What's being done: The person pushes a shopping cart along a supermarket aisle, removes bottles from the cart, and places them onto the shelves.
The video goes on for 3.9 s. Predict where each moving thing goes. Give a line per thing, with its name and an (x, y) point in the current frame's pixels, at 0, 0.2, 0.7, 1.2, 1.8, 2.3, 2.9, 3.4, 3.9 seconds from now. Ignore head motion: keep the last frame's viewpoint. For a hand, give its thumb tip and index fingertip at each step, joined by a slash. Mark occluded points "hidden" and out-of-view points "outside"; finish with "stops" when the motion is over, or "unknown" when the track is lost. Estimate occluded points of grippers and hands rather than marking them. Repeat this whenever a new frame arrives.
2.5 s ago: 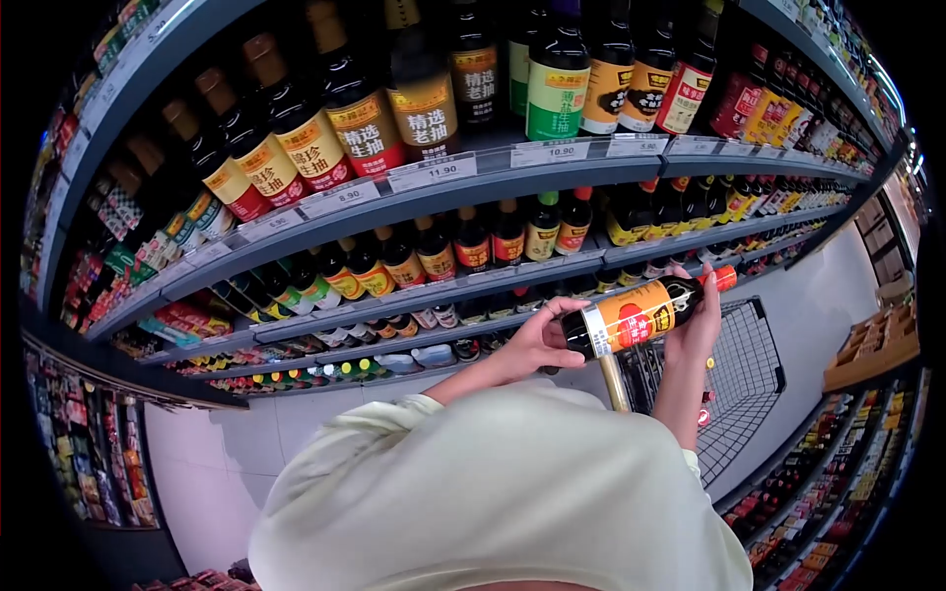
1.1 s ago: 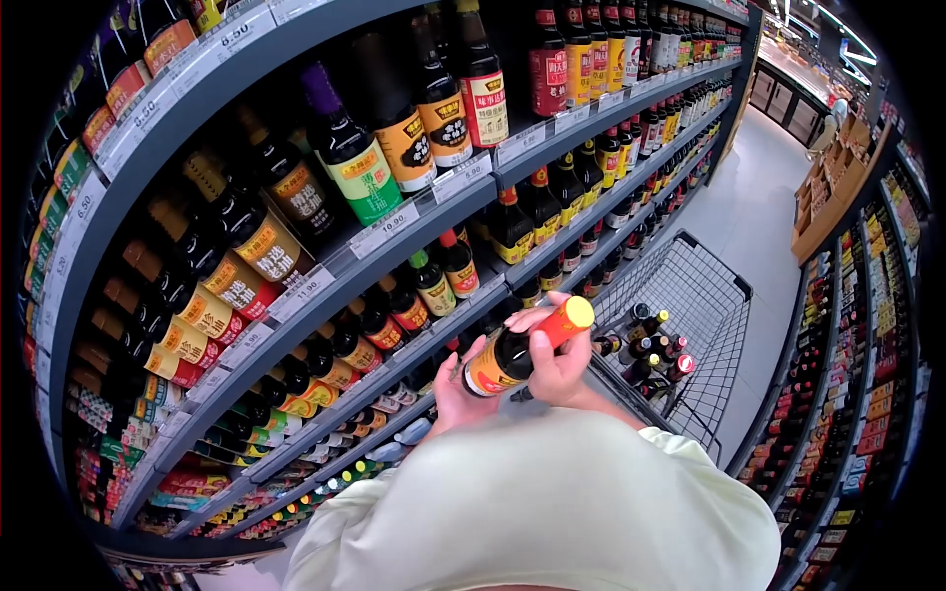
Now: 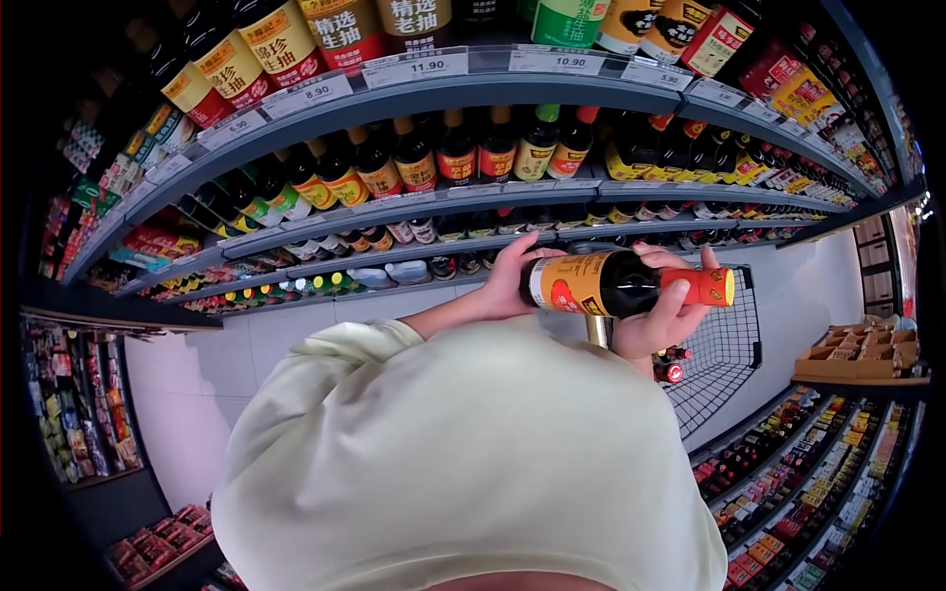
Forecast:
wire shopping cart with gold handle: (702, 347) (702, 347) (702, 347) (702, 347) (702, 347) (702, 347) (702, 347) (702, 347) (681, 328)
soy sauce bottle with orange label and red neck: (606, 284) (594, 282) (609, 247) (621, 209) (633, 154) (609, 154) stops
left hand: (535, 232)/(566, 254) (523, 226)/(558, 247) (541, 236)/(569, 233) (587, 255)/(579, 206) (616, 207)/(593, 171) (610, 203)/(590, 175) (603, 242)/(602, 232) (604, 258)/(604, 242) (629, 273)/(645, 246)
right hand: (681, 283)/(706, 249) (660, 288)/(694, 248) (690, 205)/(695, 187) (693, 172)/(686, 172) (649, 142)/(662, 133) (621, 135)/(634, 126) (614, 121)/(618, 108) (635, 167)/(641, 156) (675, 382)/(682, 374)

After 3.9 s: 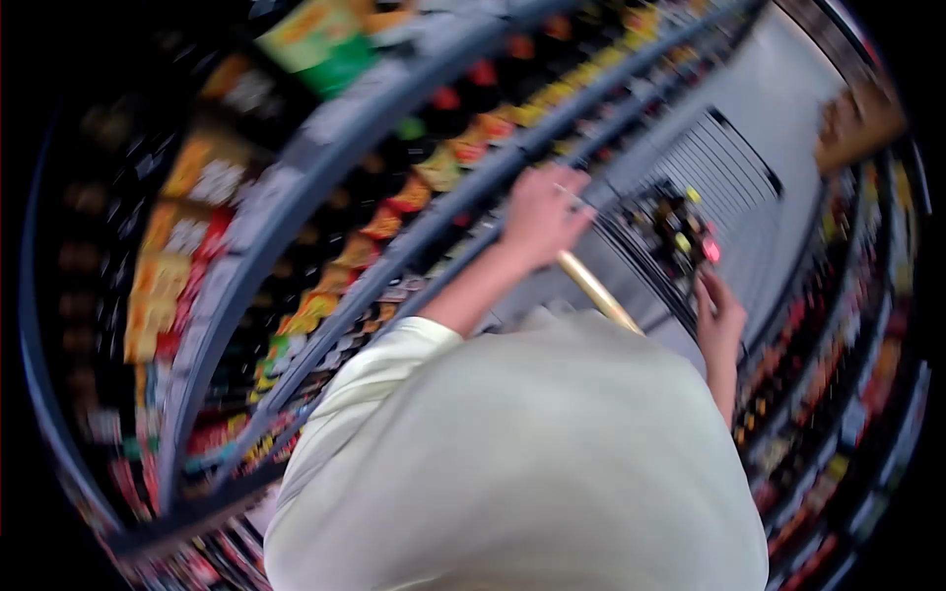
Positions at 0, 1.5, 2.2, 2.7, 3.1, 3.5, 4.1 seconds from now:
right hand: (701, 287)/(705, 273) (669, 279)/(667, 275) (708, 288)/(705, 278) (696, 288)/(692, 278) (665, 251)/(680, 244) (666, 247)/(674, 248) (697, 268)/(701, 255)

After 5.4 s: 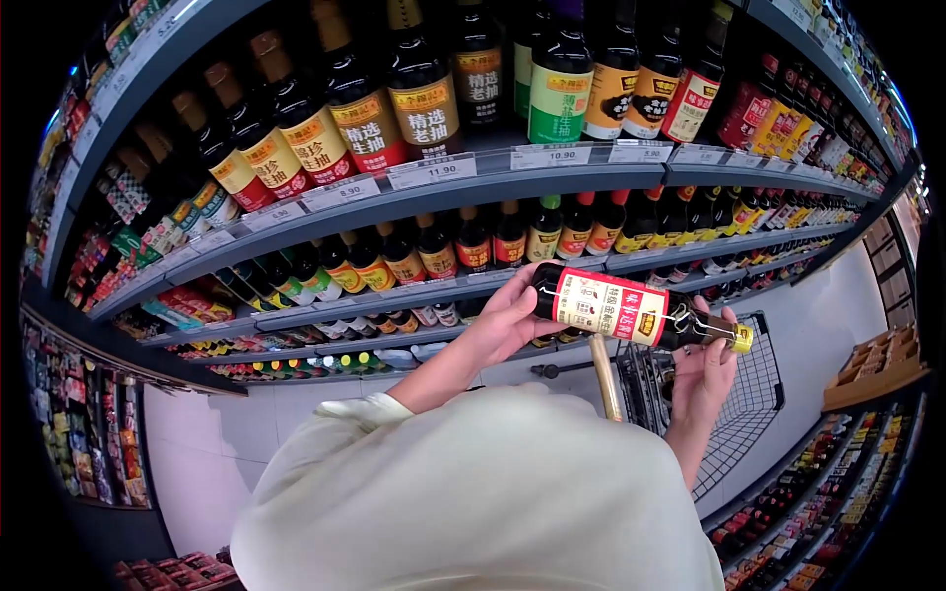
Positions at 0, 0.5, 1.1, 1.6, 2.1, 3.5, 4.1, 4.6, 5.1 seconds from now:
soy sauce bottle with red-and-cream label and yellow cap: (621, 309) (595, 310) (623, 315) (740, 246) (785, 108) (731, 103) (724, 109) stops
left hand: (532, 286)/(557, 266) (487, 286)/(527, 269) (557, 306)/(567, 302) (680, 274)/(678, 229) (725, 208)/(725, 201) (693, 212)/(712, 173) (598, 388)/(623, 359) (595, 380)/(607, 367) (588, 366)/(591, 360)
right hand: (721, 340)/(723, 308) (698, 299)/(691, 286) (728, 274)/(708, 277) (806, 227)/(798, 213) (806, 92)/(810, 87) (728, 50)/(738, 49) (707, 304)/(700, 306) (652, 405)/(657, 406) (663, 455)/(675, 450)

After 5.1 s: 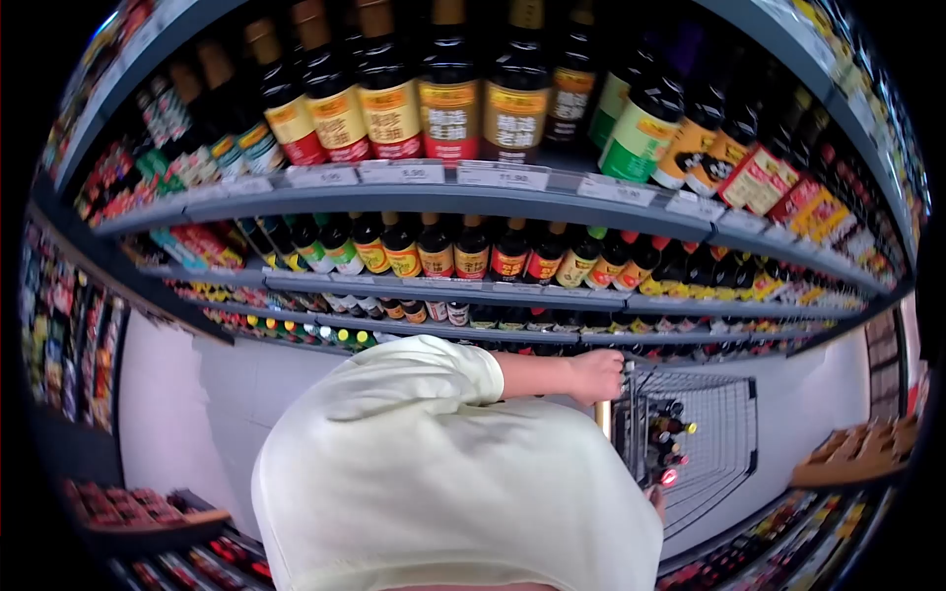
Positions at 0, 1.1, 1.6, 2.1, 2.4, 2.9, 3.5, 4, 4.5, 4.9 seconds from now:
dark bottle with pale label and tan cap: hidden (685, 442) (662, 444) (655, 454) (642, 462) stops
left hand: (594, 396)/(598, 391) (638, 423)/(652, 406) (628, 408)/(636, 396) (636, 406)/(642, 394) (633, 404)/(642, 394) (636, 407)/(641, 393) (633, 403)/(643, 390) stops
right hand: (644, 495)/(655, 492) (668, 473)/(662, 476) (659, 445)/(671, 444) (661, 460)/(669, 462) (658, 468)/(659, 476) (651, 457)/(656, 465) (655, 438)/(663, 434) (657, 445)/(658, 437) (656, 433)/(665, 441) (658, 429)/(665, 442)

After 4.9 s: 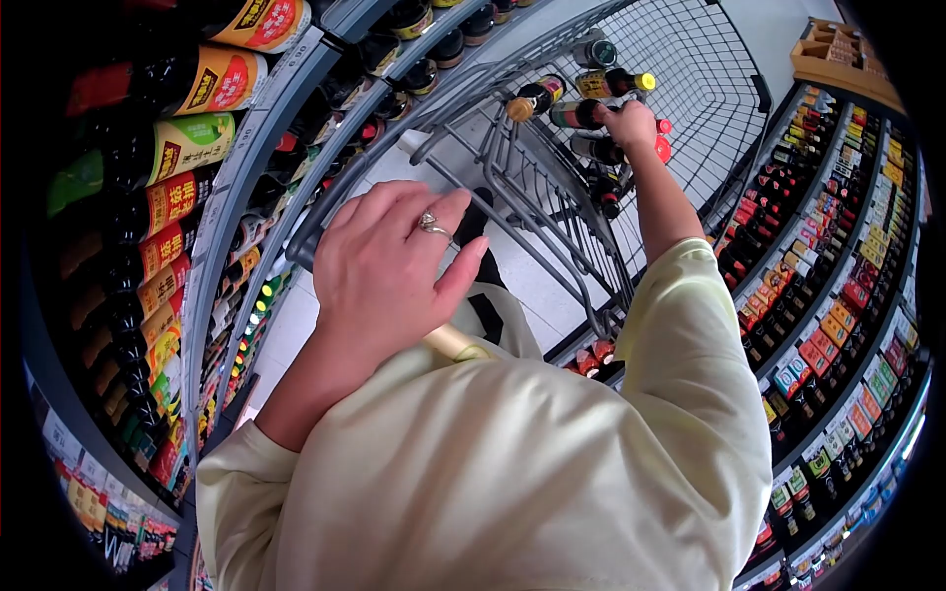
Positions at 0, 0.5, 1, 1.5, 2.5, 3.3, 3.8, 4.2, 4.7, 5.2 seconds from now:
wire shopping cart with gold handle: (599, 155) (599, 155) (599, 155) (599, 155) (599, 155) (599, 155) (635, 169) (664, 172) (662, 169) (662, 152)
dark bottle with dark label and black cap: (603, 192) (603, 192) (603, 192) (603, 192) (616, 181) (624, 183) (658, 248) stops
dark bottle with yellow-red label and gold cap: (534, 98) (534, 98) (555, 82) (556, 86) (583, 96) stops
right hand: (597, 112)/(620, 120) (558, 105)/(545, 87) (570, 76)/(591, 68) (568, 91)/(593, 76) (633, 191)/(639, 195) (645, 191)/(660, 186) (669, 407)/(688, 383) (593, 434)/(620, 407) (611, 414)/(631, 399) (633, 382)/(645, 366)

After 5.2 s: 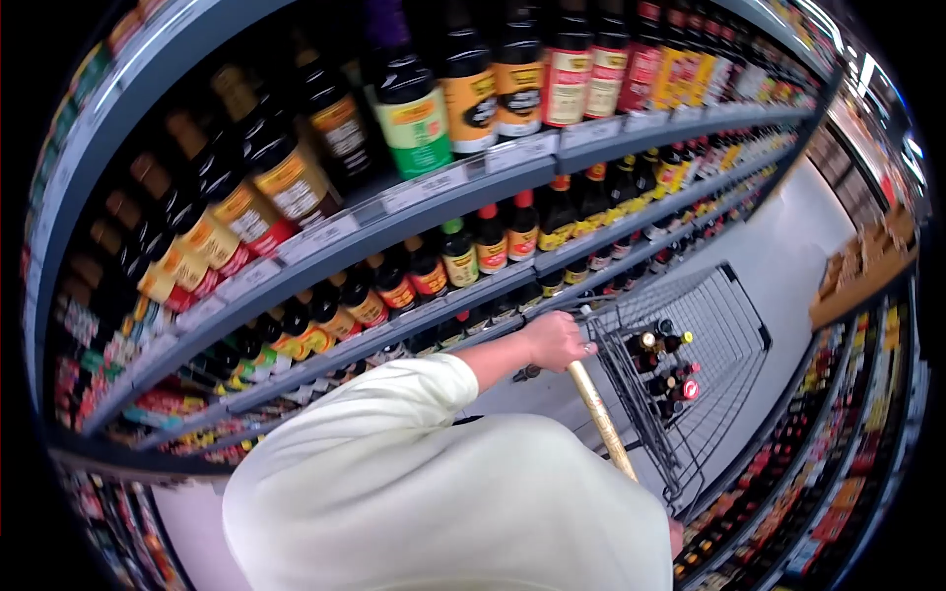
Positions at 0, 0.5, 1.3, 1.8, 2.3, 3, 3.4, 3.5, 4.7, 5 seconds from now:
wire shopping cart with gold handle: (673, 369) (685, 367) (668, 368) (658, 368) (663, 372) (706, 364) (724, 359) (728, 356) (757, 301) (764, 290)
left hand: (572, 358)/(582, 351) (593, 350)/(595, 346) (594, 352)/(592, 347) (584, 356)/(584, 351) (591, 352)/(593, 349) (618, 354)/(624, 351) (641, 349)/(645, 347) (648, 346)/(653, 344) (713, 285)/(715, 286) (727, 277)/(730, 277)
right hand: (647, 524)/(657, 515) (655, 506)/(667, 494) (654, 513)/(670, 504) (654, 512)/(667, 509) (660, 515)/(674, 509) (685, 510)/(699, 501) (704, 501)/(718, 490) (711, 497)/(725, 486) (767, 422)/(775, 414) (781, 404)/(787, 399)

